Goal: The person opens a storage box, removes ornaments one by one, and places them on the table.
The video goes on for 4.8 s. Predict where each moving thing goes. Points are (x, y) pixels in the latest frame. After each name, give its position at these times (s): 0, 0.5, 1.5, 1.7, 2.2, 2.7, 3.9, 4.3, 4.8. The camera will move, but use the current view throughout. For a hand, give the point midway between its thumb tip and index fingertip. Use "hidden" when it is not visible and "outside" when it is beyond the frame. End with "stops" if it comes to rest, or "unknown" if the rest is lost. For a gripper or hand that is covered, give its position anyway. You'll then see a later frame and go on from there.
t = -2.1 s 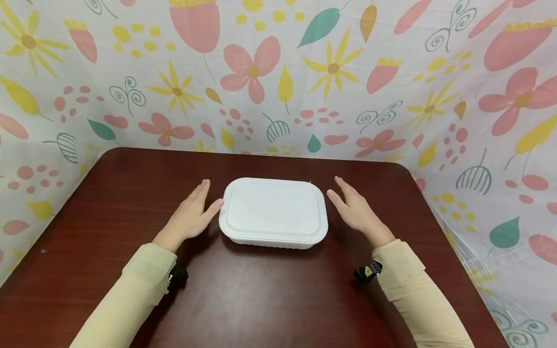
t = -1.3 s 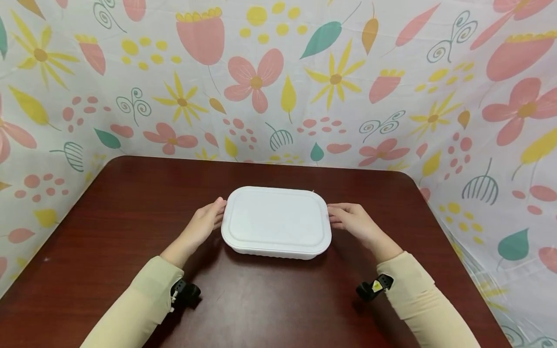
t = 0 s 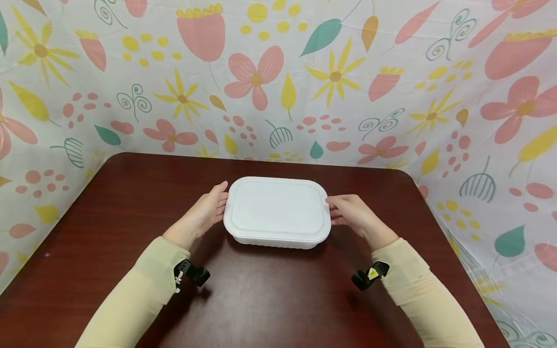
white plastic lid: (277, 207) (274, 204) (256, 202) (252, 202) (241, 203) (231, 205) (206, 206) (197, 209) (185, 210)
left hand: (237, 189) (231, 187) (208, 186) (203, 186) unknown
right hand: (334, 200) (333, 193) (317, 189) (312, 190) (301, 189) (292, 191) (268, 194) (259, 197) (245, 199)

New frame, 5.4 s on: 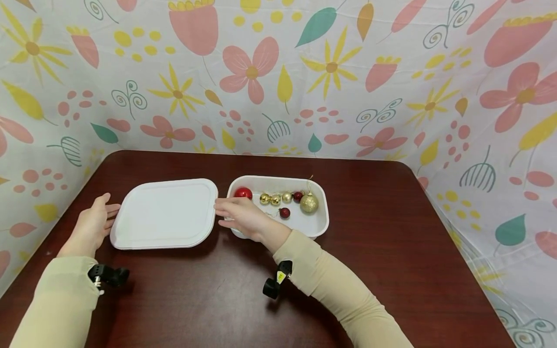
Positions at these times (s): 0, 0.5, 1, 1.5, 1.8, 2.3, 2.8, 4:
white plastic lid: (164, 213) (155, 216) (151, 218) stops
right hand: (224, 203) (207, 210) (199, 217) (201, 220) (200, 222) (198, 223) (212, 219) (281, 206)

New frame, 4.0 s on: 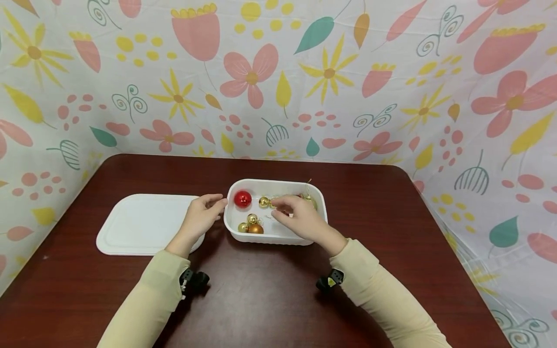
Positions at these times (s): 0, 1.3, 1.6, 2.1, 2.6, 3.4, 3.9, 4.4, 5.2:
large gold glitter ornament: (309, 202) (305, 205) (306, 201) (314, 195) (333, 192) (340, 204) (340, 203) (338, 196) (337, 190)
right hand: (280, 209) (312, 205) (313, 203) (324, 196) (343, 194) (349, 203) (349, 202) (349, 199) (345, 195)

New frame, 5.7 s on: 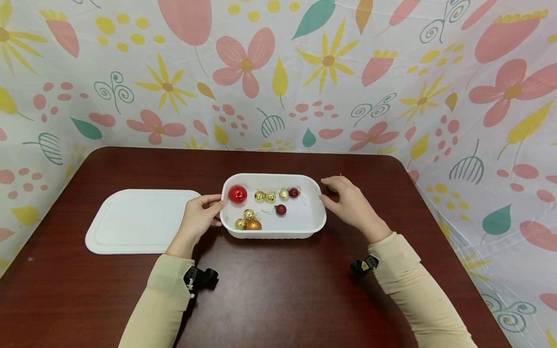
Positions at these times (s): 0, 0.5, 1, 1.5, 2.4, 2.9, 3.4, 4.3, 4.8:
small dark red ornament: (280, 209) (280, 209) (280, 209) (280, 209) (282, 207) (289, 203) (298, 195) (327, 191) (341, 191)
right hand: (330, 189) (313, 196) (296, 203) (289, 208) (289, 211) (296, 204) (305, 196) (334, 190) (348, 190)

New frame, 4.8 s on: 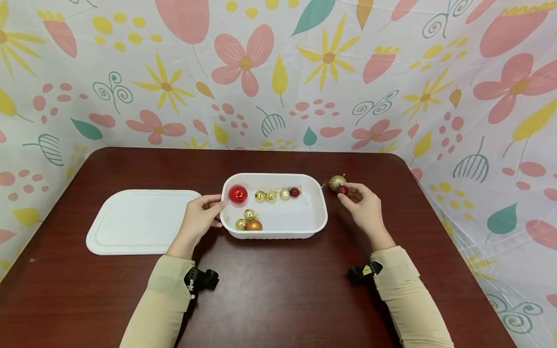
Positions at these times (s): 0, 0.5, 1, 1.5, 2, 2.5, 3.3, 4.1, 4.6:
right hand: (350, 190) (355, 195) (354, 198) (356, 198) (354, 192) (344, 189) (315, 187) (300, 192) (302, 197)

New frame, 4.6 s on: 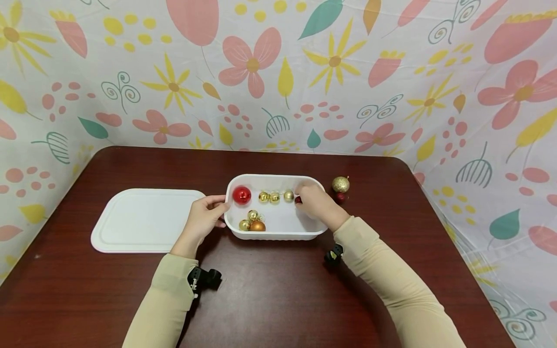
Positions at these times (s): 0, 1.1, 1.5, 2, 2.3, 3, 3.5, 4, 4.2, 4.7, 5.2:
small dark red ornament: (298, 199) (303, 195) (310, 192) (318, 192) (326, 193) (348, 193) (355, 196) stops
right hand: (306, 198) (309, 194) (316, 191) (325, 191) (334, 191) (357, 191) (363, 193) (361, 193) (360, 194) (360, 195) (364, 192)

